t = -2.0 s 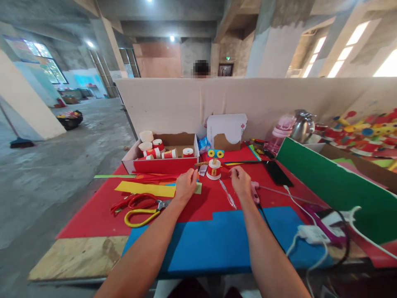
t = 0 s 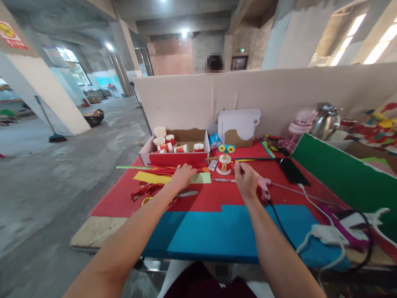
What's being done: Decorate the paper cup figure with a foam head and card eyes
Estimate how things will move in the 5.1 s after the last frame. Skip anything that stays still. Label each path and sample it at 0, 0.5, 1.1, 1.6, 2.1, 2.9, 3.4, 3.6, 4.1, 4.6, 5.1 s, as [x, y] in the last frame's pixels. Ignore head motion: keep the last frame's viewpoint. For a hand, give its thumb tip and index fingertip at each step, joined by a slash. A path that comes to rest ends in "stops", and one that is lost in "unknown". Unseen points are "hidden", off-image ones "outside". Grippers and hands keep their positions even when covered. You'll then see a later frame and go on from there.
light green paper rectangle: [201, 178] [201, 172] [206, 166] [204, 166] [209, 171] [219, 186] [211, 190] [212, 189] [212, 191] [212, 192] [205, 183]
slim pink pen: [224, 180] [217, 179] [211, 178] [219, 183] [223, 173] [206, 173] stops
left hand: [190, 178]/[197, 173] [190, 171]/[189, 175] [201, 169]/[199, 172] [199, 169]/[198, 172] [206, 172]/[203, 174] [208, 176]/[204, 186] [172, 180]/[173, 182] unknown
right hand: [238, 163]/[237, 173] [216, 181]/[215, 182] [214, 181]/[214, 179] [222, 186]/[224, 188] [225, 165]/[221, 172] [217, 184]/[214, 180] [211, 186]/[210, 185] [211, 184]/[212, 184] [211, 186]/[212, 187] [212, 186]/[213, 188] [214, 176]/[213, 177]

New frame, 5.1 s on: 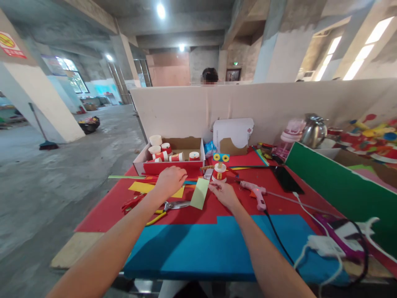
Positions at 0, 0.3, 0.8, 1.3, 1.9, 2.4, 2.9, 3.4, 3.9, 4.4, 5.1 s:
paper cup figure with yellow eyes: [220, 171] [220, 171] [220, 171] [220, 171] [220, 171] [219, 171] [229, 161] [240, 158] [223, 171] [221, 175] [221, 175]
small red and white craft piece: hidden hidden hidden hidden hidden hidden hidden hidden [208, 162] [210, 147] [226, 172]
left hand: [186, 175]/[184, 177] [205, 157]/[207, 159] [217, 163]/[216, 161] [215, 161]/[215, 161] [209, 156]/[210, 156] [190, 163]/[190, 165] [196, 164]/[196, 166] [219, 170]/[218, 173] [205, 164]/[206, 165] [209, 150]/[215, 147] [222, 175]/[225, 179]
right hand: [208, 185]/[208, 186] [207, 185]/[209, 194] [206, 188]/[210, 196] [205, 188]/[210, 196] [214, 178]/[218, 189] [217, 173]/[228, 164] [226, 160]/[232, 159] [237, 157]/[243, 156] [219, 171]/[225, 167] unknown

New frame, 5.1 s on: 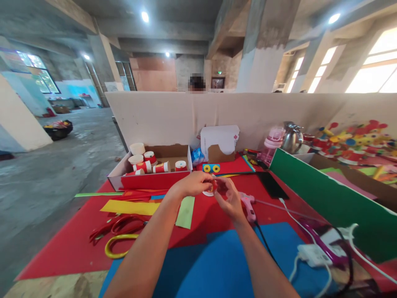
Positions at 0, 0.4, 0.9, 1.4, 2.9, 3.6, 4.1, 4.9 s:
pink hot glue gun: [248, 204] [248, 204] [248, 204] [248, 204] hidden [249, 203] [245, 194] [238, 187]
small red and white craft piece: [215, 183] [215, 182] [216, 182] [217, 181] [213, 179] [207, 180] [206, 179] [204, 178]
left hand: [210, 187]/[213, 191] [213, 186]/[215, 182] [213, 185]/[216, 186] [215, 187]/[216, 181] [213, 184]/[215, 184] [207, 186]/[209, 186] [203, 185]/[206, 184] [204, 183]/[204, 183]
right hand: [214, 189]/[215, 180] [217, 185]/[218, 181] [217, 187]/[218, 182] [220, 185]/[221, 181] [228, 191]/[228, 192] [250, 210]/[252, 210] [243, 197]/[241, 199] [235, 194]/[230, 194]

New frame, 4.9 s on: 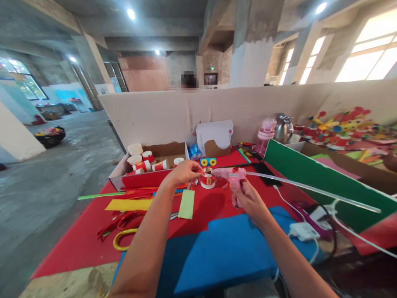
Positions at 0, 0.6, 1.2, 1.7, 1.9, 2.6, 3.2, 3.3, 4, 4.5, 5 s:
pink hot glue gun: [233, 175] [230, 176] [231, 176] [231, 176] [231, 176] [230, 175] [230, 175] [231, 175] [239, 185] [237, 192] [244, 194]
small red and white craft piece: [202, 171] [201, 173] [202, 174] [202, 173] [202, 174] [202, 173] [201, 173] [202, 173] [198, 170] [203, 166] [209, 164]
left hand: [202, 175]/[203, 176] [203, 175]/[202, 176] [203, 176]/[202, 177] [202, 176]/[202, 177] [202, 176]/[201, 177] [202, 176]/[202, 177] [201, 176]/[202, 177] [202, 176]/[202, 177] [201, 172]/[200, 173] [204, 167]/[204, 166] [210, 164]/[208, 163]
right hand: [231, 183]/[227, 184] [228, 185]/[225, 183] [227, 184]/[226, 182] [226, 185]/[226, 182] [226, 185]/[226, 180] [227, 184]/[227, 180] [226, 184]/[227, 180] [227, 184]/[227, 181] [236, 191]/[237, 192] [236, 186]/[239, 189] [215, 173]/[214, 168]

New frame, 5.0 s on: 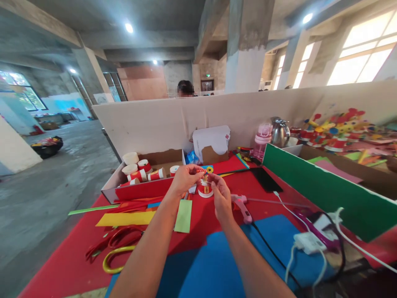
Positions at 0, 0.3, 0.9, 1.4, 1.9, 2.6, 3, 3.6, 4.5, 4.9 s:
left hand: [206, 173]/[204, 172] [205, 175]/[205, 174] [205, 178]/[204, 177] [205, 179]/[205, 179] [207, 178]/[207, 177] [210, 180]/[210, 179] [208, 180]/[211, 180] [205, 180]/[210, 179] [200, 182]/[211, 182] [206, 180]/[206, 176]
right hand: [211, 182]/[210, 176] [211, 182]/[209, 176] [213, 181]/[215, 175] [213, 181]/[215, 175] [221, 179]/[223, 175] [213, 180]/[215, 181] [212, 181]/[213, 182] [214, 180]/[213, 180] [209, 182]/[207, 180] [208, 182]/[210, 178]

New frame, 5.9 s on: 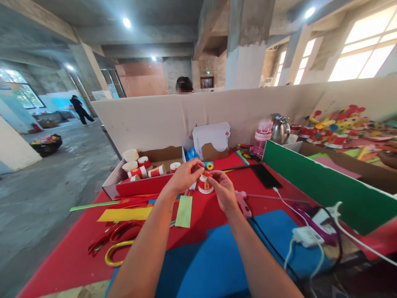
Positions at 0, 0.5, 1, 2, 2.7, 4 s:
small red and white craft piece: [206, 174] [207, 174] [207, 175] [208, 176] [203, 151] [191, 191]
left hand: [205, 172]/[206, 169] [206, 173]/[205, 173] [203, 177]/[205, 175] [206, 178]/[209, 177] [203, 155]/[205, 154] [195, 194]/[194, 190]
right hand: [209, 178]/[212, 174] [217, 172]/[212, 173] [214, 175]/[212, 176] [211, 176]/[211, 179] [218, 162]/[217, 162] [246, 197]/[249, 205]

